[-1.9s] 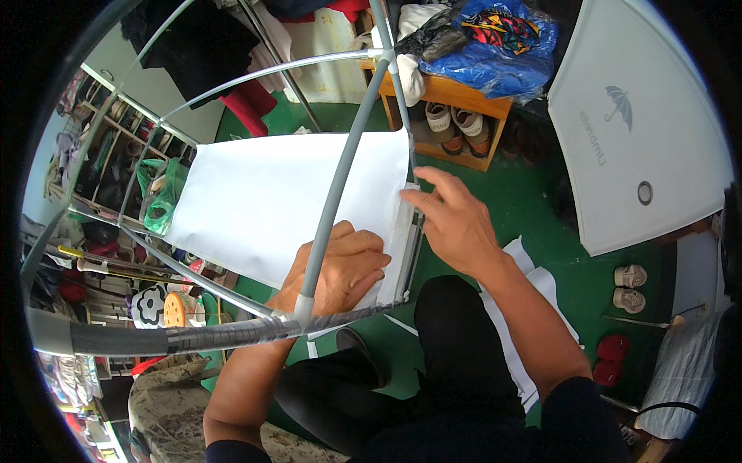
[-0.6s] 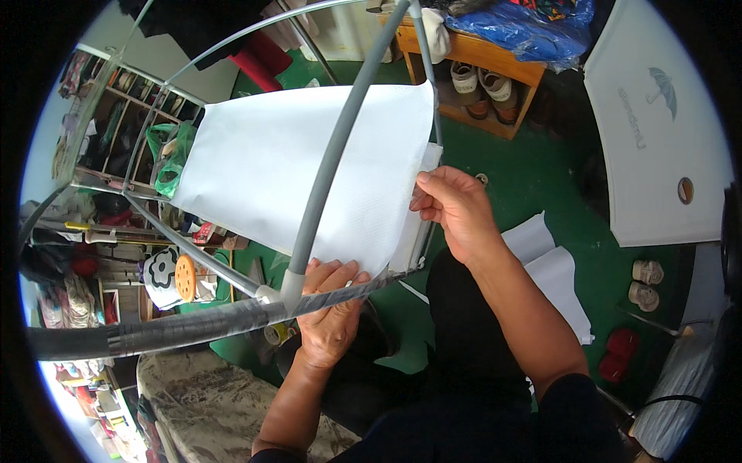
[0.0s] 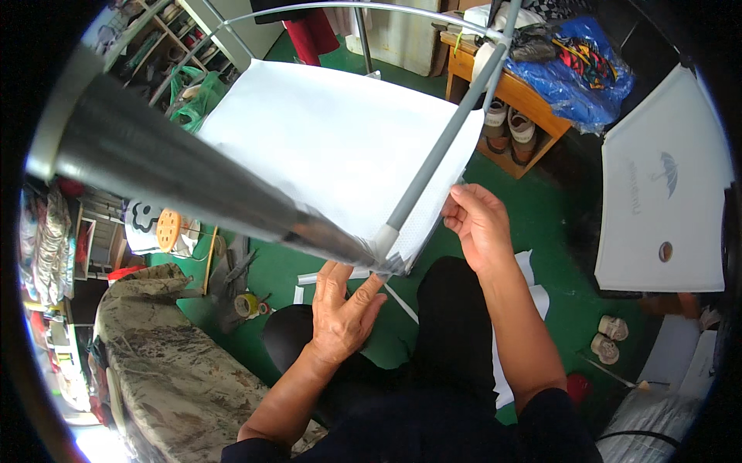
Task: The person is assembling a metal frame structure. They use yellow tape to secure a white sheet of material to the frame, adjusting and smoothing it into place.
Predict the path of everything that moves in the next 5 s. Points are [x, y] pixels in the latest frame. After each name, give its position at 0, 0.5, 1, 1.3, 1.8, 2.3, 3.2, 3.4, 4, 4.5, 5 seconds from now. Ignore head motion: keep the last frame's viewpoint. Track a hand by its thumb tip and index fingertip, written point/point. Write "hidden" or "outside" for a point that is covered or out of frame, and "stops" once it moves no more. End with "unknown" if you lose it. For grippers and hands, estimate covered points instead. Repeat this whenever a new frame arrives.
white sheet of material: [330, 150] [342, 140] [332, 133] [334, 135] [343, 135] [355, 132] [356, 132] [345, 139] [349, 137] stops
left hand: [375, 298]/[381, 275] [379, 198]/[400, 174] [434, 119]/[447, 103] [438, 118]/[448, 102] [447, 140]/[462, 119] [436, 203]/[460, 172] [431, 207]/[457, 166] [431, 210]/[457, 168] stops
right hand: [456, 188]/[456, 196] [453, 189]/[453, 199] [447, 188]/[442, 198] [451, 186]/[445, 199] [451, 187]/[443, 199] [451, 187]/[441, 198] [441, 185]/[432, 185] [442, 186]/[433, 185] [433, 183]/[422, 175] [431, 180]/[425, 170] [449, 181]/[439, 175]

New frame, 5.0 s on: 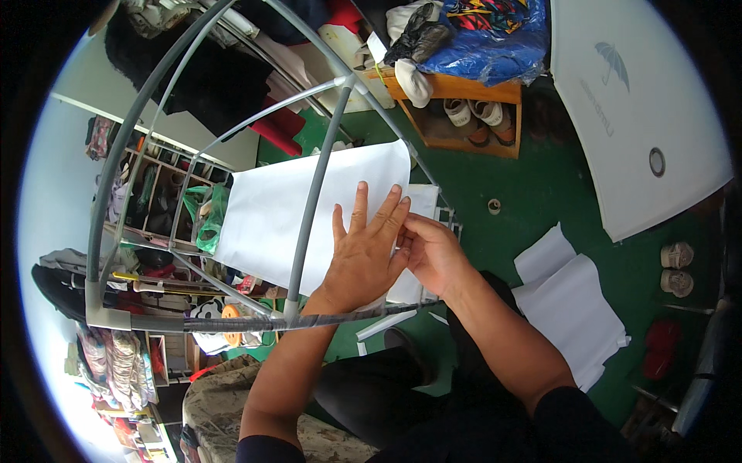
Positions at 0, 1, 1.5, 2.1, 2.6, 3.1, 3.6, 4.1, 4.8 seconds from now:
white sheet of material: [306, 220] [294, 216] [291, 218] [294, 219] [269, 236] [284, 225] [296, 216] stops
left hand: [401, 252]/[404, 201] [276, 314]/[279, 307] [266, 269]/[272, 270] [276, 273]/[277, 277] [284, 270]/[285, 273] [282, 274]/[286, 274] [279, 277]/[282, 279] stops
right hand: [406, 215]/[396, 215] [416, 207]/[412, 207] [432, 198]/[427, 193] [467, 218]/[468, 214] [440, 317]/[443, 316] [323, 155]/[332, 142] [350, 135]/[360, 133] [346, 134]/[357, 135] [349, 134]/[353, 132]

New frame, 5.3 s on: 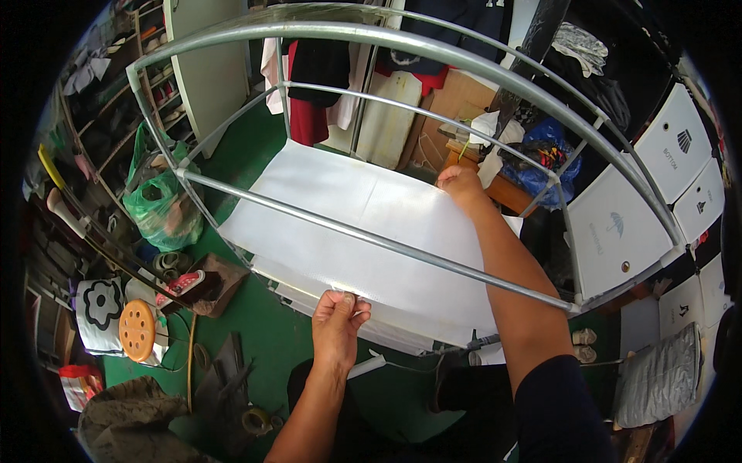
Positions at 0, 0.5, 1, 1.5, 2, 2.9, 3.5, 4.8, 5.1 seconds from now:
left hand: [348, 294]/[346, 301] [348, 292]/[349, 298] [351, 288]/[356, 287] [356, 280]/[361, 268] [362, 281]/[363, 267] [365, 277]/[369, 274] [369, 278]/[372, 274] [368, 286]/[372, 294] [366, 280]/[372, 295]
right hand: [440, 183]/[440, 181] [442, 183]/[441, 181] [444, 186]/[442, 183] [444, 190]/[440, 185] [444, 189]/[440, 187] [449, 174]/[448, 176] [444, 181]/[441, 183] [366, 152]/[371, 152] [357, 153]/[360, 153]

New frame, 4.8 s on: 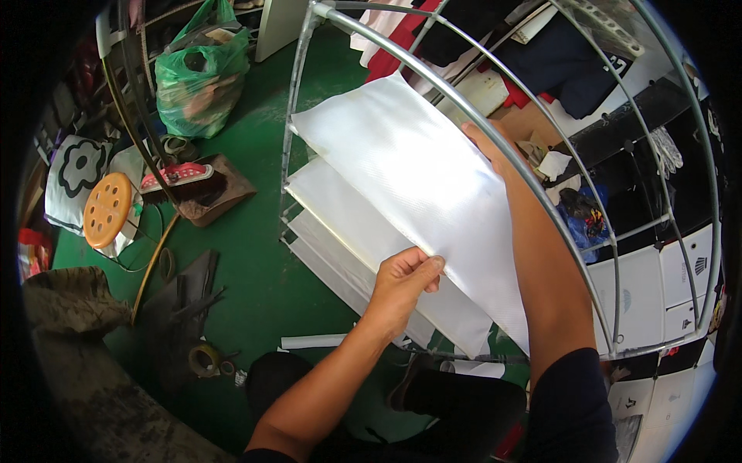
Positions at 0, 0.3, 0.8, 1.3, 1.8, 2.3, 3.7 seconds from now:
white sheet of material: [435, 191] [432, 187] [431, 189] [433, 186] [433, 187] [426, 193] [467, 221]
left hand: [439, 261]/[441, 272] [442, 255]/[440, 272] [443, 257]/[442, 274] [445, 255]/[445, 273] [444, 256]/[447, 274] [429, 250]/[434, 274] [414, 244]/[419, 268]
right hand: [465, 127]/[465, 129] [455, 123]/[454, 124] [449, 125]/[445, 129] [455, 122]/[455, 120] [456, 120]/[454, 124] [487, 158]/[483, 151] [478, 323]/[477, 318]

